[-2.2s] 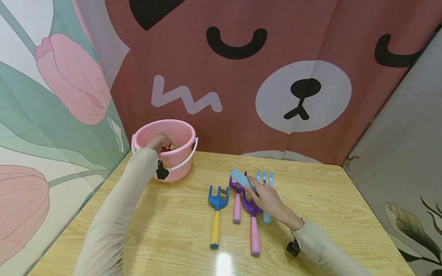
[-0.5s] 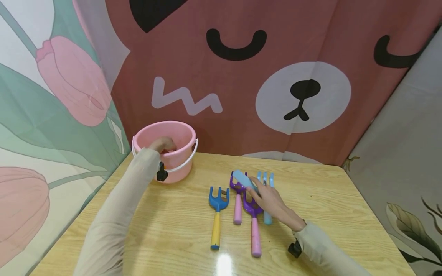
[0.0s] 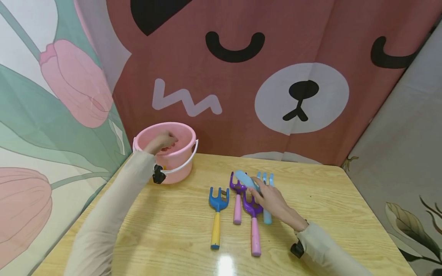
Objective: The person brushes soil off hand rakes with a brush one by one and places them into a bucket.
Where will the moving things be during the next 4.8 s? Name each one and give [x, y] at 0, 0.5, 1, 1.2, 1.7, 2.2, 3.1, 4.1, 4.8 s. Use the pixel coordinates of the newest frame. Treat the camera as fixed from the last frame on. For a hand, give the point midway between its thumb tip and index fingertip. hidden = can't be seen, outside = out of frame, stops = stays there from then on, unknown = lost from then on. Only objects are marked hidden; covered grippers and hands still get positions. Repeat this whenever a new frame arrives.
left hand: [175, 143] [181, 136] [191, 147] [195, 156] [199, 177] [203, 195] [214, 213] [218, 220] [217, 222]

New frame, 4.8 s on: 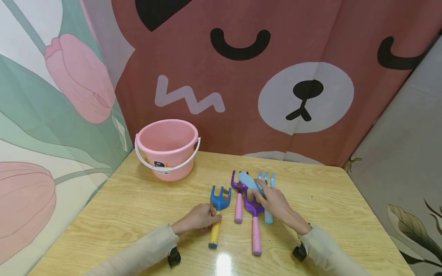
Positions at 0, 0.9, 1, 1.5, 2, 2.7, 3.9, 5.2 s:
blue hand rake with yellow handle: [218, 214] [212, 209] [211, 209] [208, 207] [208, 203] [214, 198] stops
light blue brush: [251, 183] [250, 183] [250, 183] [249, 184] [247, 184] [233, 184] [236, 182] [247, 176]
left hand: [219, 221] [218, 212] [217, 213] [214, 210] [213, 202] [223, 200] [222, 202] [222, 204]
right hand: [255, 186] [254, 186] [254, 186] [254, 186] [252, 186] [238, 187] [241, 183] [252, 179]

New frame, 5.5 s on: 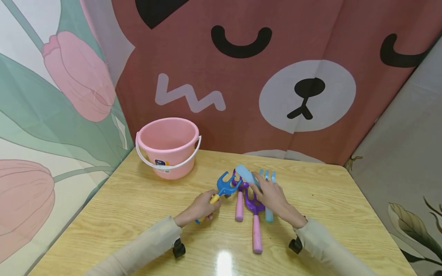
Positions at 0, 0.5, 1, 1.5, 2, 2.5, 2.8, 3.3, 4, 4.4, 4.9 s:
light blue brush: [247, 176] [250, 177] [249, 176] [249, 176] [249, 176] [249, 176] [248, 177] [246, 179] [242, 184] [240, 190] [241, 184]
left hand: [223, 202] [221, 203] [220, 200] [219, 196] [217, 194] [217, 197] stops
right hand: [253, 179] [254, 179] [254, 179] [254, 179] [254, 179] [254, 179] [253, 179] [250, 181] [246, 186] stops

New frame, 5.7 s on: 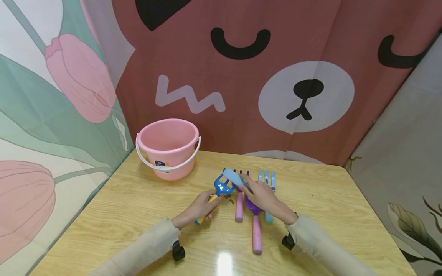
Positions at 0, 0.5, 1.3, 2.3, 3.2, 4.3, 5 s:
blue hand rake with yellow handle: [213, 199] [213, 199] [210, 196] [206, 189] [202, 176] [198, 155] [183, 142]
light blue brush: [237, 180] [234, 187] [238, 186] stops
left hand: [223, 199] [224, 200] [220, 198] [216, 191] [209, 177] [205, 153] [188, 142]
right hand: [241, 181] [236, 189] [241, 188] [244, 190] stops

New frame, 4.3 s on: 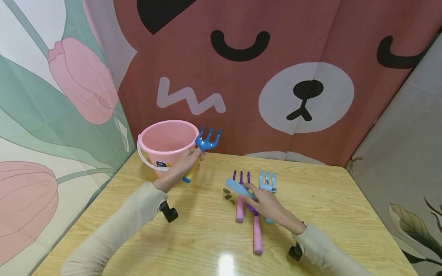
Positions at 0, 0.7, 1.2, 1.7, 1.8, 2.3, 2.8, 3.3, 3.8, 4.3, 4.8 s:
blue hand rake with yellow handle: [198, 156] [184, 143] [176, 141] [174, 138] [174, 138] [176, 138] [180, 141] [180, 140] [179, 142] [179, 145] [178, 148]
left hand: [205, 154] [188, 143] [181, 140] [178, 136] [177, 135] [180, 135] [183, 137] stops

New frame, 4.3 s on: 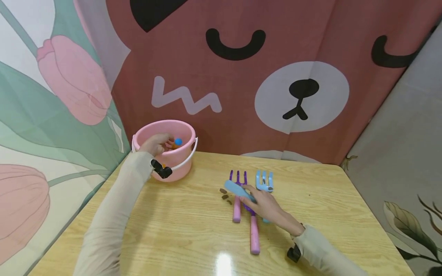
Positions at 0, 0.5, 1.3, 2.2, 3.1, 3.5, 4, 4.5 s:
light blue brush: [239, 191] [238, 191] [241, 191] [243, 191] [248, 188] [254, 188] [258, 187] [264, 183]
left hand: [177, 141] [177, 139] [176, 137] [177, 135] [182, 131] [185, 132] [189, 136] [193, 139]
right hand: [243, 193] [243, 193] [244, 193] [246, 192] [252, 191] [256, 190] [262, 188] [269, 186]

